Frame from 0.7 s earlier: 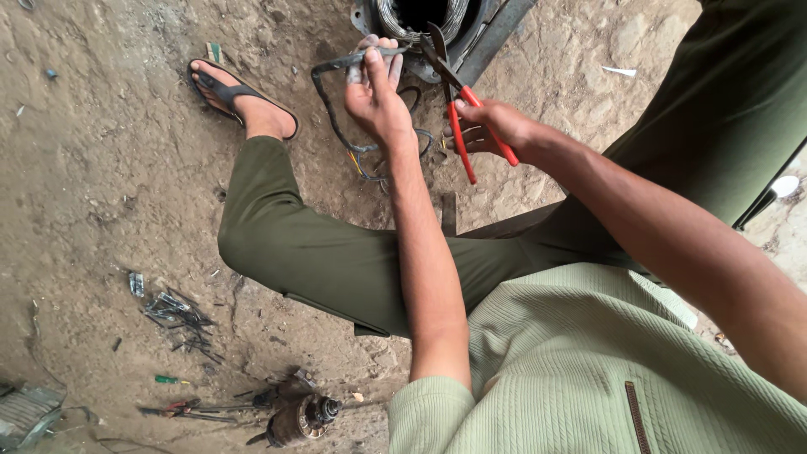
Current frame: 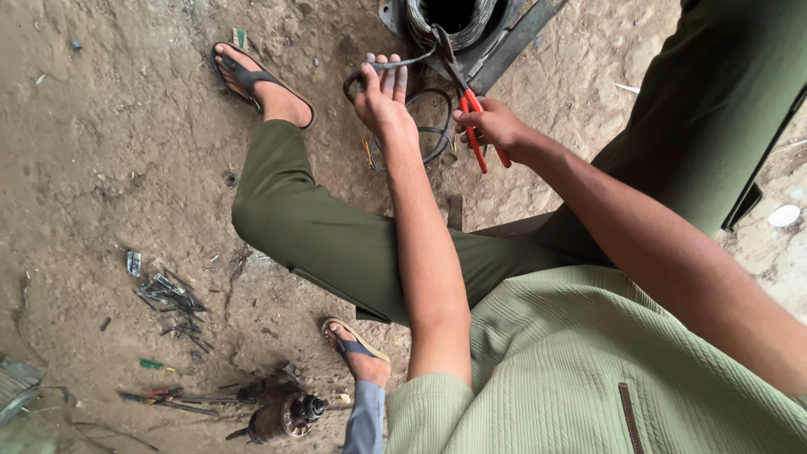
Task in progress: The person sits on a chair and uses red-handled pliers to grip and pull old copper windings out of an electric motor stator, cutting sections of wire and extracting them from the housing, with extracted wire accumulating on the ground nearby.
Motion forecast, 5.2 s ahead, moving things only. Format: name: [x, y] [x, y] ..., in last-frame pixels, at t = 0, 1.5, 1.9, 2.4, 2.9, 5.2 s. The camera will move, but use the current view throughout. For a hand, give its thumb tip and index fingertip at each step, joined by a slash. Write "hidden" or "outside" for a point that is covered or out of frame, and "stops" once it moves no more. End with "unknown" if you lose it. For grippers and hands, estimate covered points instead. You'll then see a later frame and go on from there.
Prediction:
red-handled cutting pliers: [464, 93] [471, 98] [470, 104] [464, 121] [454, 123] [466, 125]
dark grey electrical cable: [410, 103] [411, 108] [410, 103] [412, 102] [418, 130] hidden
left hand: [361, 64]/[371, 51] [360, 72]/[371, 60] [360, 70]/[371, 60] [356, 69]/[368, 58] [362, 80]/[372, 71] outside
right hand: [443, 106]/[448, 108] [451, 123]/[470, 116] [450, 126]/[471, 123] [446, 138]/[462, 141] [434, 139]/[448, 135] [449, 151]/[471, 118]

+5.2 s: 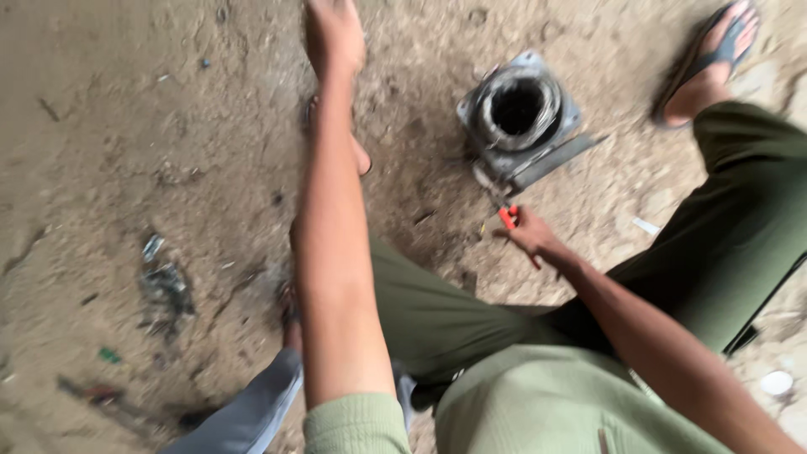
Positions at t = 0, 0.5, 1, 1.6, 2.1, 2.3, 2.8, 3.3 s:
left hand: [356, 0]/outside [443, 115]/[436, 106] [440, 105]/[434, 97] [441, 109]/[437, 102] [445, 115]/[441, 109] stops
right hand: [486, 230]/[510, 211] [489, 221]/[505, 201] [496, 221]/[514, 199] [499, 224]/[518, 204] [499, 224]/[518, 202] [497, 225]/[521, 201] [496, 245]/[520, 216] [500, 237]/[527, 210]

